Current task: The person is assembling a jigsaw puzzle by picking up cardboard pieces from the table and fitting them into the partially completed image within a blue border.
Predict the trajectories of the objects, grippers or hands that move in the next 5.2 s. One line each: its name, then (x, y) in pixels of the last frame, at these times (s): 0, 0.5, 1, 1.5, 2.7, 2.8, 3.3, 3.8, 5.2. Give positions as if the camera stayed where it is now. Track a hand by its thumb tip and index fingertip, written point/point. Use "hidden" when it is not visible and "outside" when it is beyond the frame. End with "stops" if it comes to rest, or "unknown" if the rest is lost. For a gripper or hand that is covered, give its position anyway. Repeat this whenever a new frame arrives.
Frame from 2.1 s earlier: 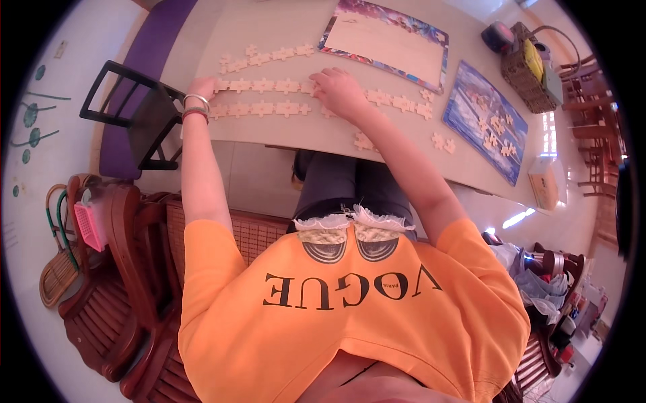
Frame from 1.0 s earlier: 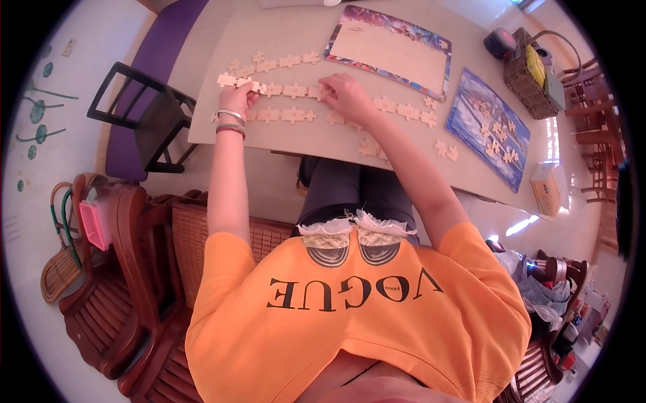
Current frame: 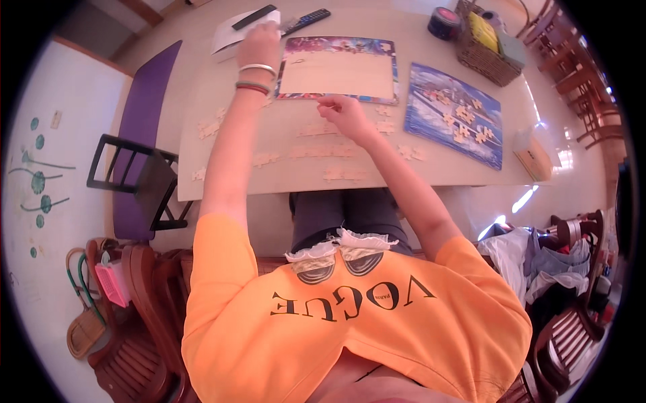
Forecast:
long strip of joined jigsaw pieces: (275, 98) (316, 80) (338, 77) (340, 67) (342, 62) stops
left hand: (268, 36)/(268, 34) (356, 84)/(353, 73) (329, 92)/(325, 75) (332, 79)/(330, 67) (326, 66)/(331, 64) stops
right hand: (320, 108)/(318, 103) (384, 84)/(374, 85) (380, 85)/(382, 69) (386, 72)/(382, 54) (387, 64)/(386, 60) (386, 64)/(386, 60) (387, 64)/(388, 62) (387, 64)/(386, 58) (360, 65)/(361, 48)

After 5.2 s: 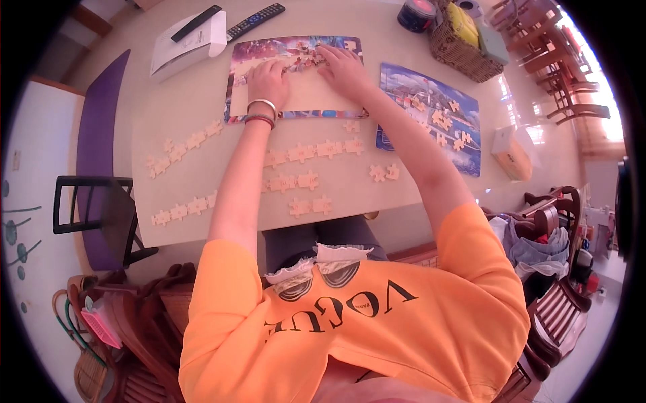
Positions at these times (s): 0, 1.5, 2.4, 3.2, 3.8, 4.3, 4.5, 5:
long strip of joined jigsaw pieces: (296, 63) (308, 54) (304, 59) (297, 59) (305, 53) stops
left hand: (285, 75)/(284, 65) (310, 61)/(310, 43) (295, 60)/(304, 53) (290, 75)/(284, 69) (297, 67)/(308, 58) (299, 64)/(304, 58) stops
right hand: (320, 68)/(320, 49) (316, 59)/(316, 53) (314, 61)/(312, 58) (316, 63)/(310, 57) (317, 62)/(312, 58) (317, 63)/(312, 62) (317, 63)/(311, 62) (320, 59)/(321, 57)

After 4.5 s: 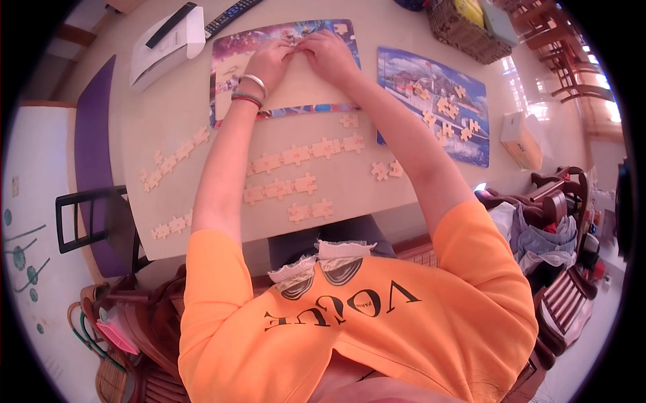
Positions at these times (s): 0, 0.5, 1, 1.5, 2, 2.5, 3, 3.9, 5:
long strip of joined jigsaw pieces: (292, 41) (296, 41) (294, 40) (295, 41) (293, 41) (293, 45) (292, 44) (280, 48) (281, 47)
left hand: (291, 53)/(293, 48) (291, 52)/(294, 44) (289, 53)/(301, 43) (291, 52)/(297, 45) (293, 52)/(299, 44) (291, 54)/(289, 44) (295, 53)/(295, 45) (271, 75)/(267, 66) (268, 54)/(266, 46)

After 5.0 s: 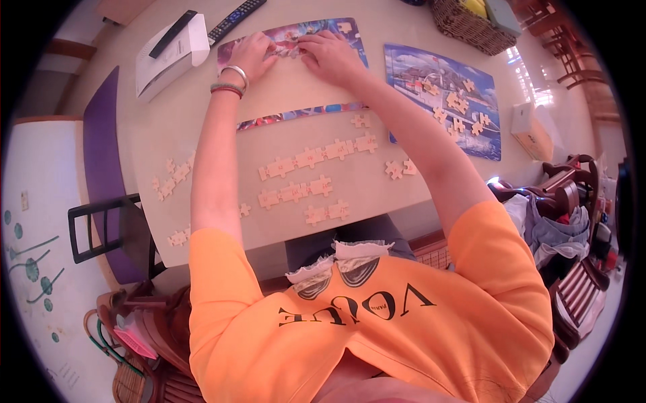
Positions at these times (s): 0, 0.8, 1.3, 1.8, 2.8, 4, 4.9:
long strip of joined jigsaw pieces: (286, 49) (263, 58) (264, 53) (276, 50) (277, 59) stops
left hand: (273, 57)/(270, 49) (260, 76)/(244, 57) (264, 73)/(250, 55) (259, 72)/(251, 54) (267, 119)/(253, 103) (390, 314)/(403, 308) (399, 314)/(409, 305)
right hand: (306, 54)/(301, 46) (281, 71)/(272, 52) (268, 69)/(258, 54) (263, 74)/(258, 51) (312, 67)/(323, 35) (320, 260)/(322, 277) (324, 290)/(327, 290)

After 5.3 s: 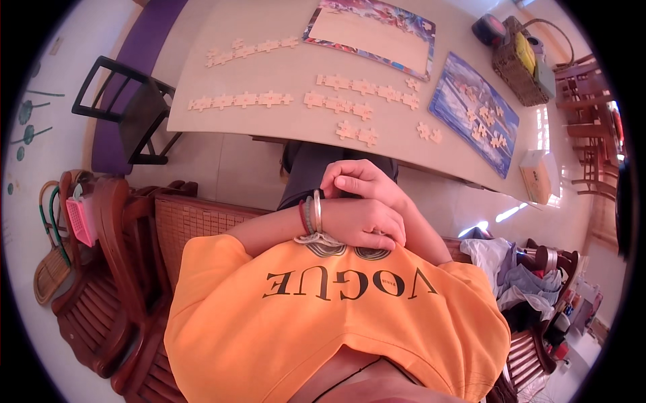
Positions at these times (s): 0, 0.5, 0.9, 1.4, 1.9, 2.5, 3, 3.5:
long strip of joined jigsaw pieces: (241, 100) (241, 100) (241, 100) (242, 103) (245, 109) (246, 121) (246, 117) (260, 77)
left hand: (392, 249)/(401, 246) (390, 244)/(399, 241) (254, 108)/(253, 97) (203, 115)/(197, 99) (206, 125)/(201, 107) (204, 133)/(205, 120) (202, 115)/(204, 111) (233, 47)/(240, 42)
right hand: (336, 181)/(328, 190) (331, 177)/(326, 189) (322, 149)/(320, 144) (293, 111)/(288, 103) (294, 113)/(291, 109) (278, 141)/(285, 120) (289, 133)/(288, 127) (288, 110)/(290, 106)

